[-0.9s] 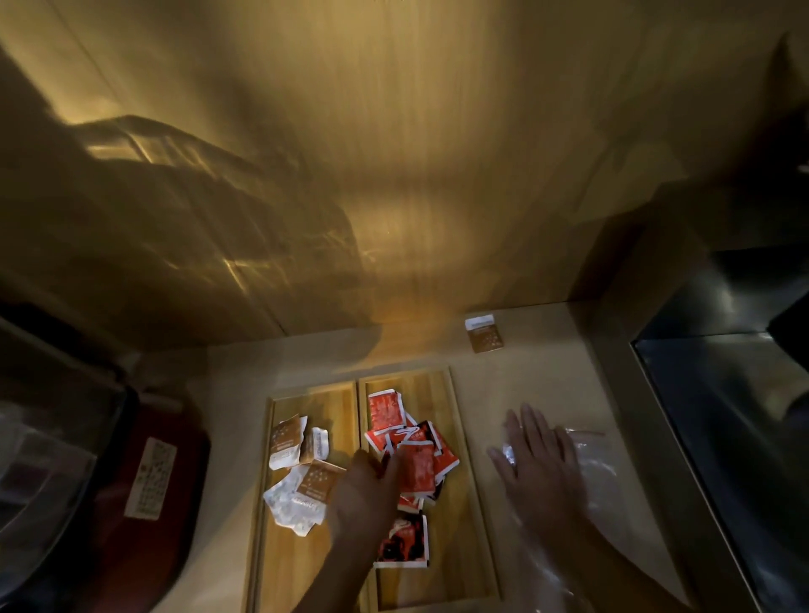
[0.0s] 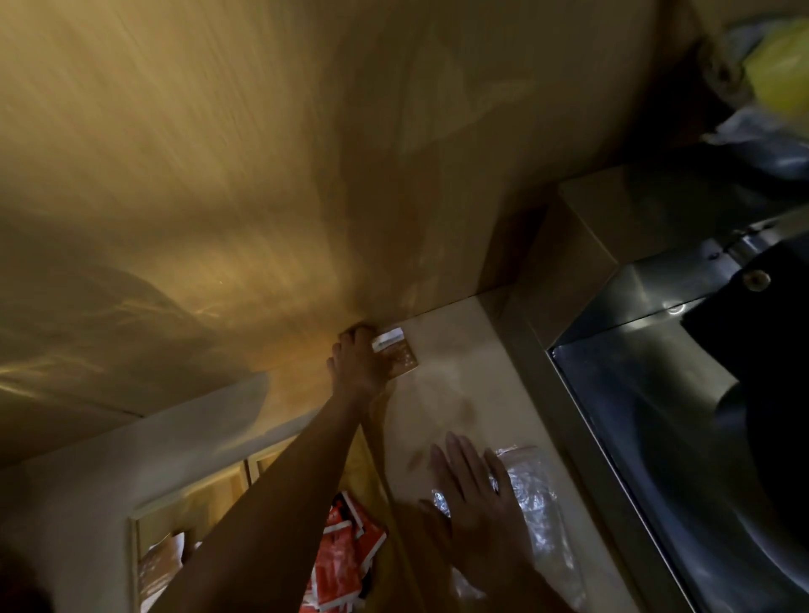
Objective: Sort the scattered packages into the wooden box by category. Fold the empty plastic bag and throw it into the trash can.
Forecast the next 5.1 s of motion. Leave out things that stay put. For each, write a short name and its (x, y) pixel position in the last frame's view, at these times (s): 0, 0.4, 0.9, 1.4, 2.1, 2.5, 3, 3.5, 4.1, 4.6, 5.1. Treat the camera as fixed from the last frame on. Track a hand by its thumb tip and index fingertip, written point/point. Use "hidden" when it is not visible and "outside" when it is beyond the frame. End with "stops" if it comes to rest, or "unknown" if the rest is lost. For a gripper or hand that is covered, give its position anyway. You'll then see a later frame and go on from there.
brown and white sachet: (394, 353) (375, 371) outside outside stops
clear plastic zip bag: (518, 531) (518, 531) (518, 531) (518, 531) (482, 571) (510, 572) (478, 529) (410, 523) (394, 536) (394, 596) (390, 591)
left hand: (396, 357)/(370, 334) (365, 363)/(358, 381) outside outside (455, 575)/(431, 540) (475, 569)/(427, 514) (449, 530)/(452, 518) (363, 571)/(385, 539) (339, 600)/(352, 558) outside outside
right hand: (421, 497)/(436, 450) (427, 493)/(439, 453) (425, 499)/(444, 459) (420, 501)/(435, 447) (517, 528)/(521, 504) (530, 549)/(542, 545) (510, 514)/(523, 523) (461, 534)/(477, 559) (441, 554)/(451, 555) (455, 569)/outside (463, 543)/(459, 611)

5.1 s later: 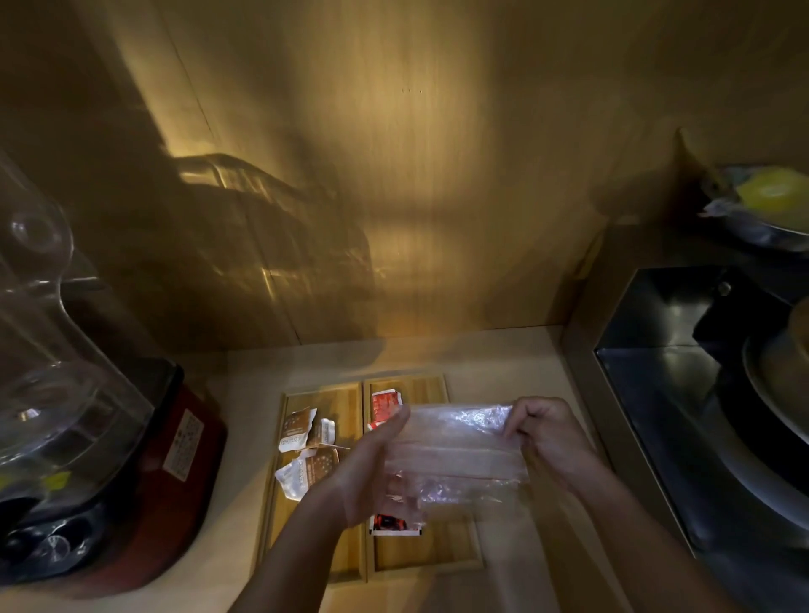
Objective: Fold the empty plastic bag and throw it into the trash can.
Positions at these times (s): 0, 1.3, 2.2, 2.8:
clear plastic zip bag: (455, 452) (248, 526) outside outside
left hand: (412, 413)/(436, 441) (202, 583)/(199, 565) outside outside
right hand: (511, 432)/(506, 437) (280, 518)/(285, 497) outside outside

